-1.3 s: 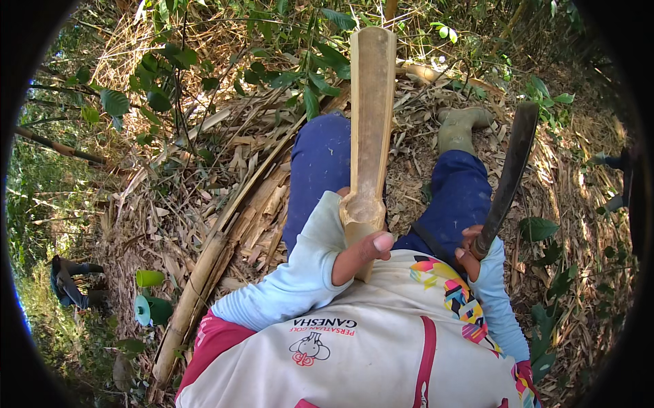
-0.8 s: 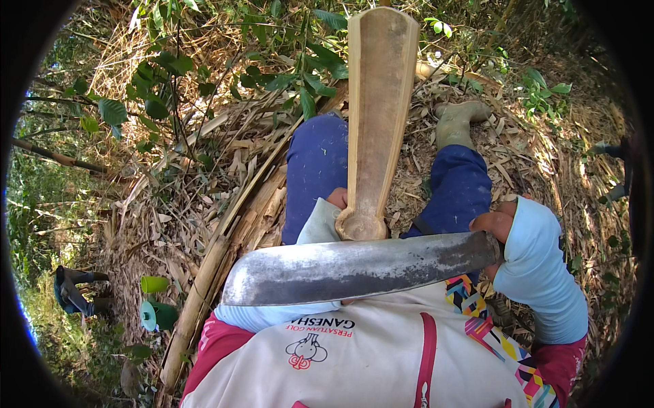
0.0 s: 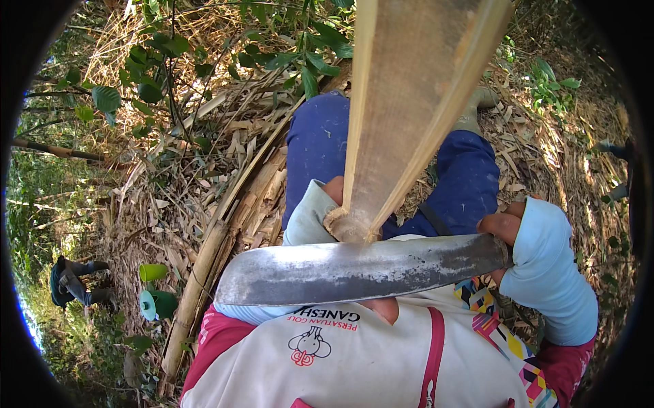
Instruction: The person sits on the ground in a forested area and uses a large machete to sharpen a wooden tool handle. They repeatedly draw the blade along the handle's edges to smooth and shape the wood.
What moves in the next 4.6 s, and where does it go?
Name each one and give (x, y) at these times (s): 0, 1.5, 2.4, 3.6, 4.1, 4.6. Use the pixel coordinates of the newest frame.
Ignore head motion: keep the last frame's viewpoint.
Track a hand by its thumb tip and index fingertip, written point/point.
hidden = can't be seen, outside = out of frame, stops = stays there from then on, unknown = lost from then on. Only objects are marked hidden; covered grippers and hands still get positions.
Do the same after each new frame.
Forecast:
split bamboo piece: (393, 138) (377, 144) (367, 145) (381, 146) (373, 144) (365, 151)
steel machete: (378, 268) (383, 277) (383, 281) (388, 276) (387, 275) (382, 284)
left hand: (369, 250)/(366, 203) (365, 289)/(358, 205) (352, 288)/(354, 205) (361, 268)/(365, 180) (367, 270)/(357, 215) (352, 286)/(354, 216)
right hand: (494, 266)/(490, 233) (495, 279)/(488, 249) (489, 287)/(485, 247) (496, 282)/(491, 252) (492, 284)/(491, 255) (490, 291)/(488, 263)

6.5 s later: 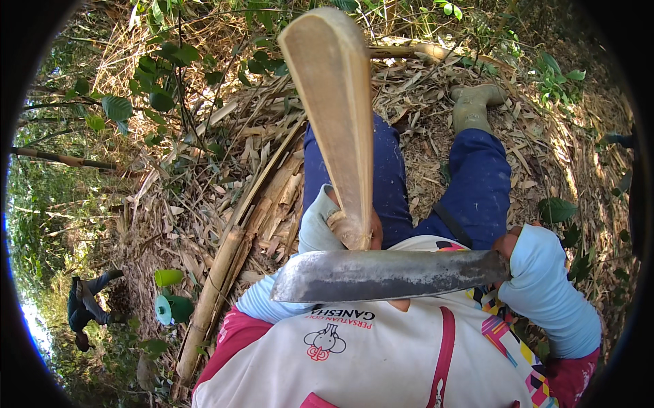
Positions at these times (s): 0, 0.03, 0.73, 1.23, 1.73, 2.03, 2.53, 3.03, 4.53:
split bamboo piece: (344, 153) (344, 153) (340, 150) (336, 149) (353, 151) (355, 152) (362, 149) (366, 152) (379, 125)
steel machete: (402, 274) (402, 273) (406, 264) (402, 264) (401, 273) (402, 274) (408, 270) (413, 263) (465, 77)
left hand: (377, 258)/(365, 213) (376, 255)/(363, 215) (365, 242)/(364, 214) (365, 231)/(362, 205) (390, 265)/(372, 216) (384, 257)/(371, 210) (387, 252)/(364, 222) (386, 235)/(360, 221) (404, 215)/(378, 175)
right hand: (507, 276)/(503, 259) (506, 276)/(503, 259) (503, 274)/(506, 261) (499, 276)/(503, 260) (505, 284)/(506, 261) (503, 279)/(504, 258) (506, 274)/(507, 256) (510, 275)/(513, 253) (409, 184)/(422, 157)

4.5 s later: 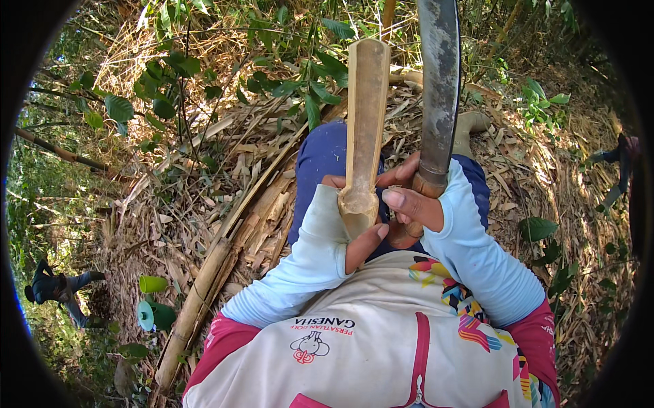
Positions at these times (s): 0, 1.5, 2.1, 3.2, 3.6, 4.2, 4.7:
split bamboo piece: (364, 148) (365, 157) (414, 176) (452, 215) (461, 225) (461, 230) (459, 221)
steel machete: (440, 107) (440, 126) (446, 263) (468, 285) (472, 289) (472, 288) (474, 279)
left hand: (384, 228)/(361, 192) (384, 225)/(364, 188) (392, 246)/(392, 206) (386, 329)/(404, 255) (407, 322)/(408, 257) (409, 315)/(409, 258) (416, 307)/(406, 258)
right hand: (388, 199)/(400, 177) (459, 209)/(468, 196) (522, 255)/(519, 230) (538, 259)/(534, 236) (542, 258)/(535, 238) (543, 252)/(536, 232) (547, 250)/(542, 235)

